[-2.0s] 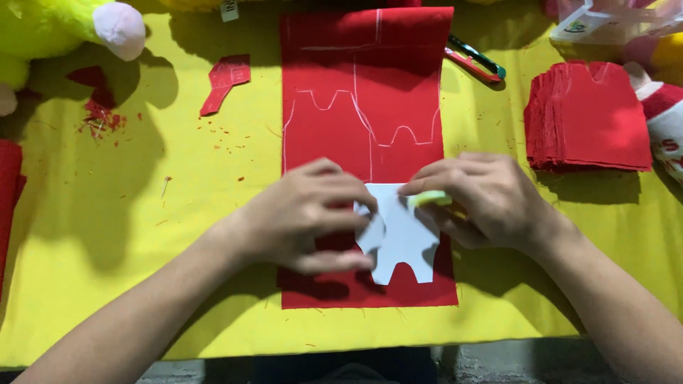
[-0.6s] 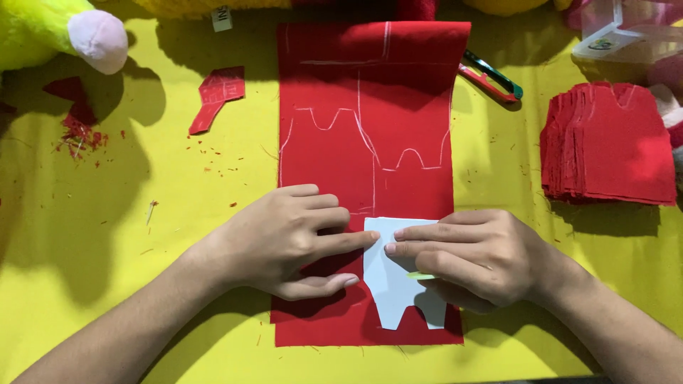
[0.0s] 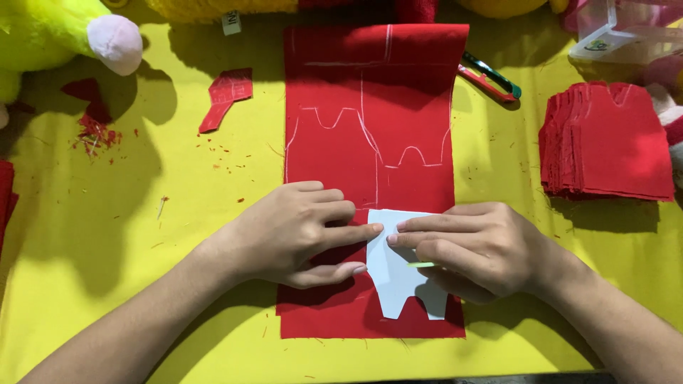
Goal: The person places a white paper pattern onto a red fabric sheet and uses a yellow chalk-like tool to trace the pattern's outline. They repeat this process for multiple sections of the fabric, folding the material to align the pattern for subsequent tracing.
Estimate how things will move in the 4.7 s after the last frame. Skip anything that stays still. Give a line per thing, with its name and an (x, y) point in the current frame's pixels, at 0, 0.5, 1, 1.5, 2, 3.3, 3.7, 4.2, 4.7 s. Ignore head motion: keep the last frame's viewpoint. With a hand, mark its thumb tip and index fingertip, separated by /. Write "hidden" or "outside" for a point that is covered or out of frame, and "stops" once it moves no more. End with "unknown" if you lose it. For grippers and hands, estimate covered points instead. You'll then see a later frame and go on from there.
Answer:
yellow tailor's chalk: (423, 265) (501, 148) (491, 144) (462, 162) (472, 160) (455, 205) (447, 205) (421, 204) (409, 205)
left hand: (363, 269)/(379, 231) (391, 339)/(429, 273) (400, 359)/(445, 275) (409, 354)/(456, 276) (408, 354)/(450, 268) (413, 351)/(447, 265) stops
right hand: (427, 269)/(421, 256) (493, 154)/(487, 161) (487, 148)/(483, 158) (455, 168)/(453, 178) (475, 160)/(465, 172) (453, 217)/(446, 199) (448, 217)/(439, 202) (428, 212)/(414, 198) (416, 217)/(403, 201)

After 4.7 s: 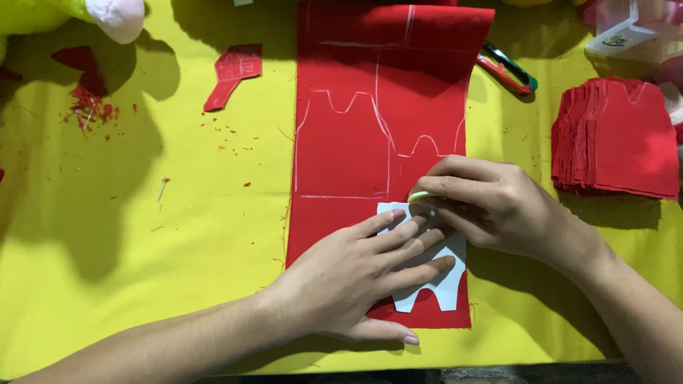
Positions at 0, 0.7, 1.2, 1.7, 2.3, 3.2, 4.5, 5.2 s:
yellow tailor's chalk: (423, 196) (423, 196) (415, 197) (380, 198) (494, 197) (487, 230) (478, 284) (475, 290)
right hand: (429, 208)/(416, 192) (427, 211)/(416, 191) (420, 206)/(411, 190) (382, 204)/(374, 192) (486, 198)/(481, 166) (476, 228)/(481, 213) (493, 298)/(479, 284) (485, 303)/(473, 288)

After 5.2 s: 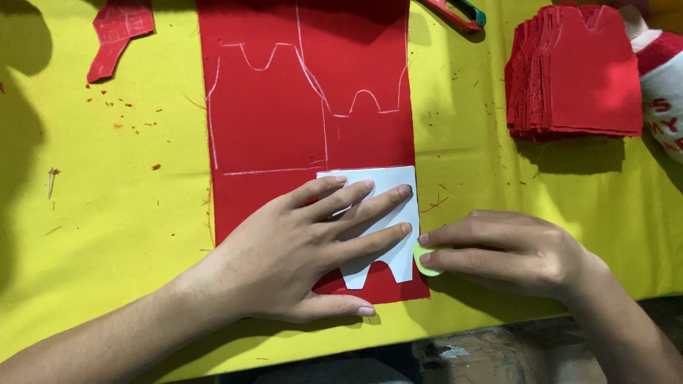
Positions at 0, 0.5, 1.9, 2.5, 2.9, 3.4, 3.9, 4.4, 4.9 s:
yellow tailor's chalk: (429, 258) (427, 277) (426, 289) (438, 287) (420, 289) (403, 295) (437, 236) (450, 235) (428, 260)
right hand: (441, 270)/(427, 256) (435, 288)/(428, 273) (439, 295)/(421, 280) (434, 294)/(431, 272) (416, 296)/(418, 281) (407, 302)/(405, 285) (436, 240)/(433, 214) (446, 233)/(422, 207) (425, 261)/(415, 243)

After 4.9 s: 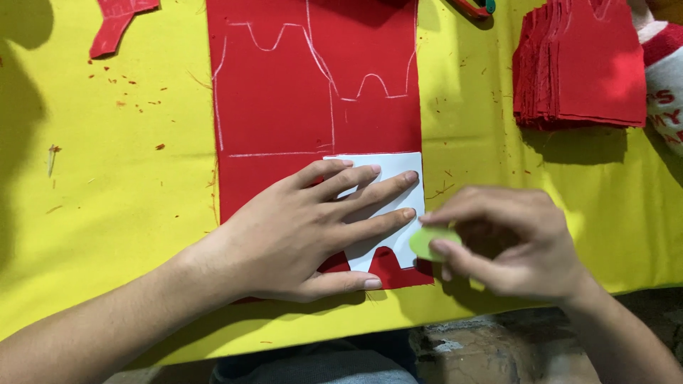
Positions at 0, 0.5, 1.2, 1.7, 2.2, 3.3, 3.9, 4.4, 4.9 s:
yellow tailor's chalk: (434, 243) (418, 276) (410, 277) (402, 268) hidden hidden (395, 253) (386, 257) (356, 278)
left hand: (377, 287)/(414, 210) (361, 259)/(409, 212) (359, 254)/(403, 214) (359, 253)/(384, 218) (362, 253)/(389, 212) (361, 249)/(380, 219) (363, 235)/(385, 216) (356, 233)/(380, 217) (351, 215)/(372, 221)
right hand: (431, 244)/(422, 226) (404, 272)/(407, 266) (401, 272)/(407, 269) (390, 262)/(395, 256) (403, 266)/(365, 254) (349, 292)/(334, 274) (398, 247)/(394, 238) (385, 249)/(383, 239) (352, 274)/(364, 266)

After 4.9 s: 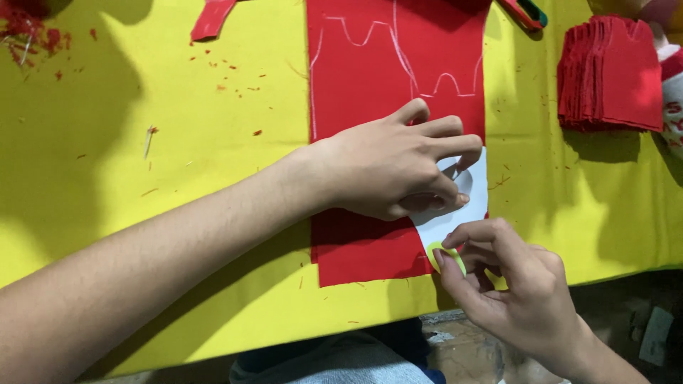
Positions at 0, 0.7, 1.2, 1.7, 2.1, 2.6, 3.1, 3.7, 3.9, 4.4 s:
yellow tailor's chalk: (446, 259) (422, 230) (407, 217) (493, 221) (513, 194) (496, 185) (418, 228) (407, 226) (406, 214) (406, 171)
left hand: (434, 203)/(453, 209) (427, 190)/(435, 210) (443, 205)/(430, 217) (439, 200)/(429, 208) (460, 233)/(449, 208) (499, 260)/(476, 193) (496, 261)/(462, 214) (509, 266)/(465, 201) (511, 273)/(472, 195) (516, 270)/(460, 237)
right hand: (441, 257)/(455, 248) (431, 242)/(442, 241) (403, 227)/(426, 241) (499, 218)/(526, 218) (525, 184)/(543, 186) (491, 195)/(490, 183) (433, 244)/(416, 230) (421, 242)/(405, 229) (418, 225)/(403, 216) (414, 176)/(403, 166)

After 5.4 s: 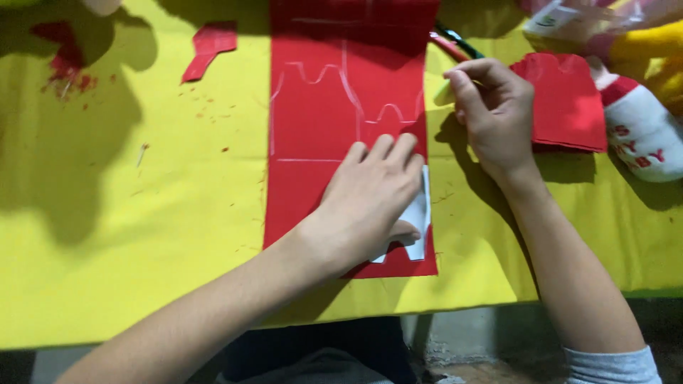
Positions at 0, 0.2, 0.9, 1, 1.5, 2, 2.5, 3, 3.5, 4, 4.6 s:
white paper pattern: (392, 212) (392, 212) (270, 191) (272, 192) (274, 191) (274, 191) (274, 191) (274, 191) (295, 210) (316, 218) (316, 222)
yellow tailor's chalk: (445, 91) (447, 90) (441, 93) (441, 94) (441, 149) (434, 156) (433, 157) (457, 141) (427, 145) stops
left hand: (414, 233)/(408, 170) (414, 234)/(403, 176) (245, 190)/(237, 163) (256, 196)/(247, 169) (376, 203)/(374, 152) (391, 204)/(401, 150) (391, 205)/(399, 151) (359, 191)/(370, 151) (299, 251)/(307, 187) (332, 273)/(318, 194) (335, 294)/(326, 216)
right hand: (453, 72)/(448, 76) (453, 71)/(449, 76) (447, 73)/(448, 84) (448, 75)/(449, 86) (431, 142)/(434, 140) (422, 160)/(426, 151) (423, 163)/(424, 154) (450, 131)/(452, 131) (421, 137)/(424, 136) stops

